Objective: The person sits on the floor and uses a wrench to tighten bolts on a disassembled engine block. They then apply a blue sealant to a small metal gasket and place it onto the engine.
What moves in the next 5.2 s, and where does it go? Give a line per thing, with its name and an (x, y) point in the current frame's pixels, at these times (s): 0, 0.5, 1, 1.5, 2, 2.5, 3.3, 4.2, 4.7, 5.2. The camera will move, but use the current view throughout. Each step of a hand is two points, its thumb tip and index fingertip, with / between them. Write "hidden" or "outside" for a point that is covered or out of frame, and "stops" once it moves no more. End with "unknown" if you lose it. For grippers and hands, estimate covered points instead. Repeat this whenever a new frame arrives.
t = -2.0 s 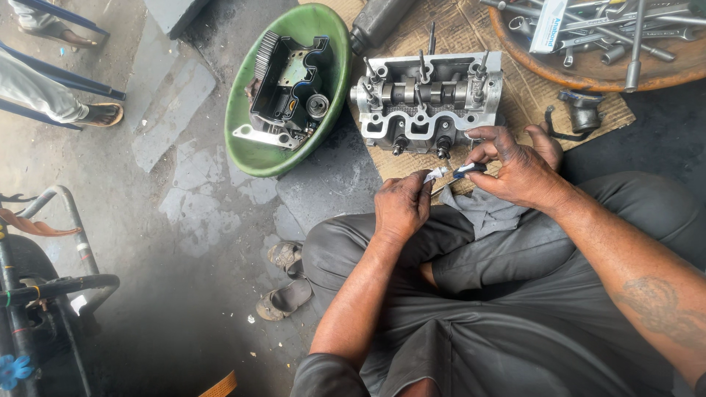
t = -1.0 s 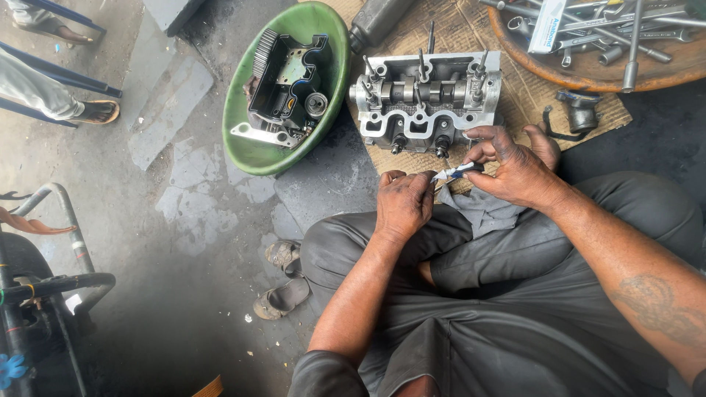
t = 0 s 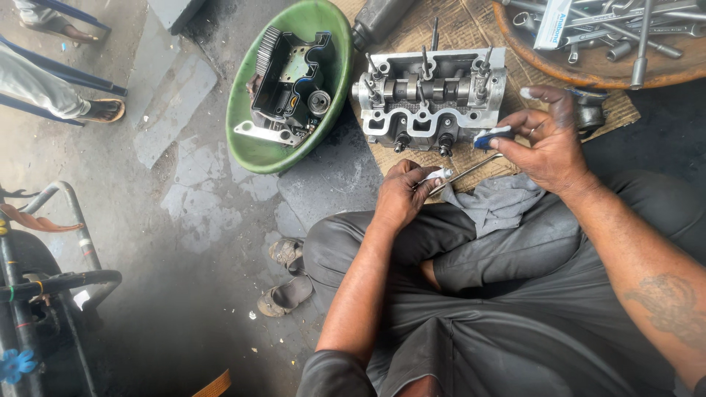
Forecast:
small crumpled sealant tube: (435, 176) (391, 179) (403, 178) (378, 182) stops
round blue seal cap: (493, 138) (504, 135) (501, 142) (469, 179) (449, 180) (451, 186) (448, 181) (452, 198) stops
left hand: (438, 184)/(435, 170) (389, 187)/(386, 176) (416, 181)/(404, 156) (466, 190)/(442, 147) (446, 189)/(424, 144) (449, 192)/(434, 146) (444, 185)/(426, 148) (452, 207)/(442, 159) (449, 202)/(430, 167) (446, 201)/(428, 168)
right hand: (497, 144)/(526, 93) (504, 145)/(536, 95) (504, 152)/(539, 92) (477, 188)/(496, 136) (485, 200)/(469, 175) (473, 210)/(450, 182) (462, 237)/(461, 188) (473, 254)/(465, 198) (468, 271)/(465, 211) (475, 275)/(472, 212)

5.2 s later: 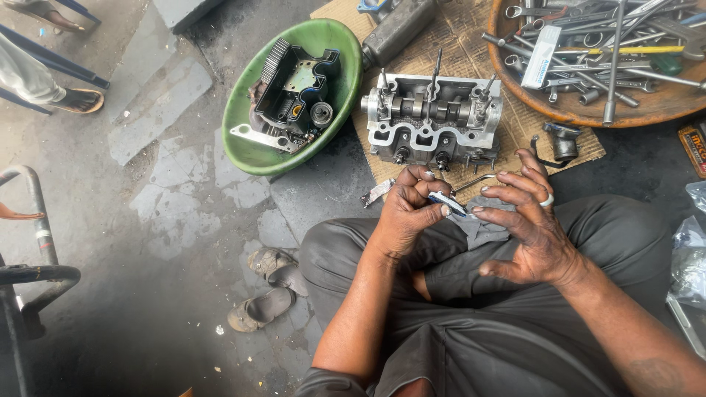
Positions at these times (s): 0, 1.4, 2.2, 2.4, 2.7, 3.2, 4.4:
round blue seal cap: (448, 204) (445, 202) (447, 198) (446, 195) (450, 192) (455, 194) (468, 210)
left hand: (447, 208)/(431, 177) (449, 210)/(430, 180) (447, 204)/(428, 176) (443, 200)/(427, 173) (445, 194)/(432, 171) (454, 198)/(438, 165) (465, 208)/(451, 173)
right hand: (475, 275)/(474, 217) (462, 275)/(455, 204) (472, 276)/(461, 206) (472, 276)/(466, 206) (471, 275)/(473, 205) (479, 271)/(482, 203) (498, 279)/(487, 208)

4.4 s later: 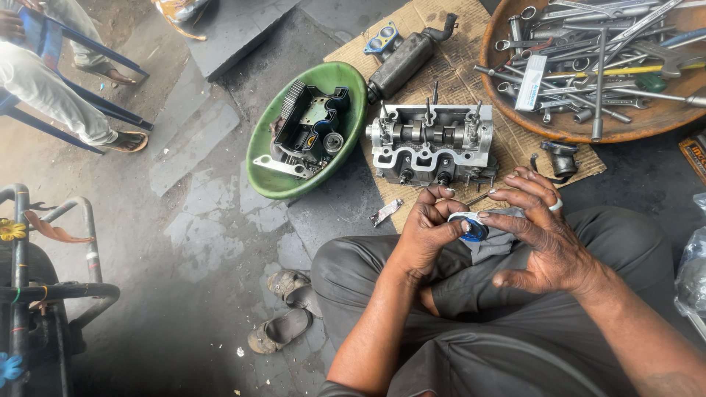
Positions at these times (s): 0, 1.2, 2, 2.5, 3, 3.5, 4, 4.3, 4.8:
round blue seal cap: (468, 226) (459, 219) (468, 226) (466, 225) (467, 225) (468, 226) (463, 222) (462, 214) (461, 207)
left hand: (464, 224)/(451, 193) (453, 219)/(437, 190) (466, 230)/(447, 192) (467, 228)/(443, 192) (466, 229)/(443, 193) (467, 232)/(446, 192) (463, 223)/(440, 189) (460, 213)/(438, 186) (457, 206)/(432, 183)
right hand: (495, 289)/(481, 222) (497, 296)/(478, 233) (484, 281)/(469, 217) (508, 294)/(495, 239) (545, 274)/(481, 223) (512, 291)/(485, 213) (510, 298)/(483, 220) (482, 294)/(485, 219) (485, 278)/(488, 216)

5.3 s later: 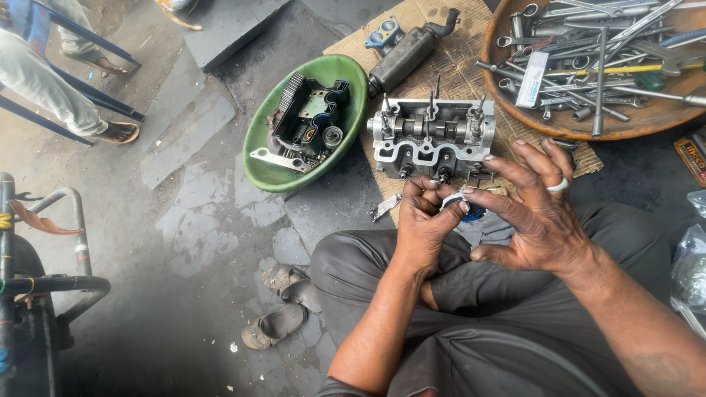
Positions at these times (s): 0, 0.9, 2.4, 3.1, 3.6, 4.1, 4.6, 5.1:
right hand: (470, 259)/(468, 195) (478, 255)/(522, 206) (528, 264)/(478, 210) (501, 286)/(486, 209) (507, 273)/(479, 205) (490, 283)/(486, 217) (476, 282)/(476, 211) (483, 280)/(485, 207)

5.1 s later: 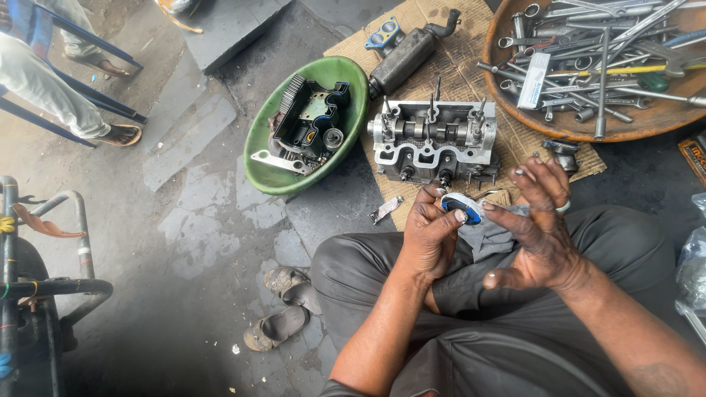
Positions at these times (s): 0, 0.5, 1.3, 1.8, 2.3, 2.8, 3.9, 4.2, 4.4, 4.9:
round blue seal cap: (461, 208) (465, 211) (472, 228) (499, 234) (511, 136) (493, 130) (491, 130) (490, 131) (491, 134) (489, 138)
left hand: (461, 215)/(444, 190) (467, 218)/(442, 192) (467, 237)/(462, 233) (471, 258)/(476, 248) (427, 212)/(397, 182) (432, 208)/(406, 177) (476, 141)/(454, 112) (481, 136)/(450, 113) (467, 119)/(452, 96) (474, 126)/(457, 98)
right hand: (485, 285)/(486, 210) (501, 278)/(510, 218) (501, 213)/(491, 190) (501, 222)/(506, 186) (515, 132)/(550, 109) (498, 122)/(531, 110) (503, 118)/(516, 116) (505, 117)/(515, 116) (509, 115)/(516, 117) (506, 119)/(509, 118)

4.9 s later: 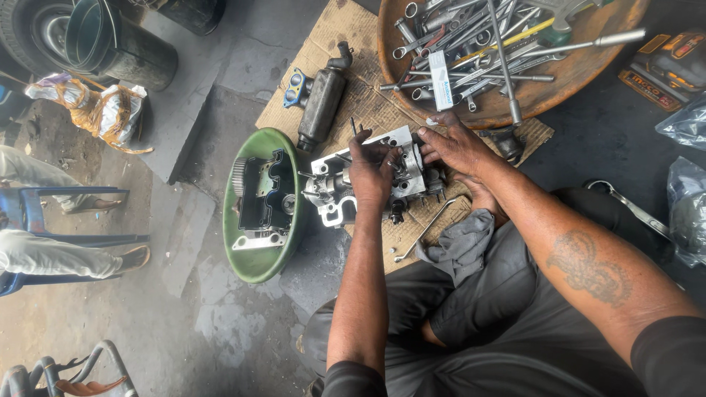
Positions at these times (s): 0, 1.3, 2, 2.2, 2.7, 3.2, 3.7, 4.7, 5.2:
long offset ring wrench: (426, 230) (418, 228) (366, 208) (366, 213) (368, 210) (365, 213) (359, 217) (416, 241) (416, 241)
grey rag: (460, 246) (460, 246) (460, 246) (460, 246) (460, 246) (460, 246) (460, 246) (460, 246) (473, 233)
left hand: (397, 153)/(369, 134) (404, 250)/(402, 238) (358, 220)/(354, 211) (361, 226)/(354, 210) (358, 225)/(352, 208) (365, 230)/(347, 198) (363, 234)/(345, 199) (438, 252)/(442, 227) (466, 251)/(463, 245)

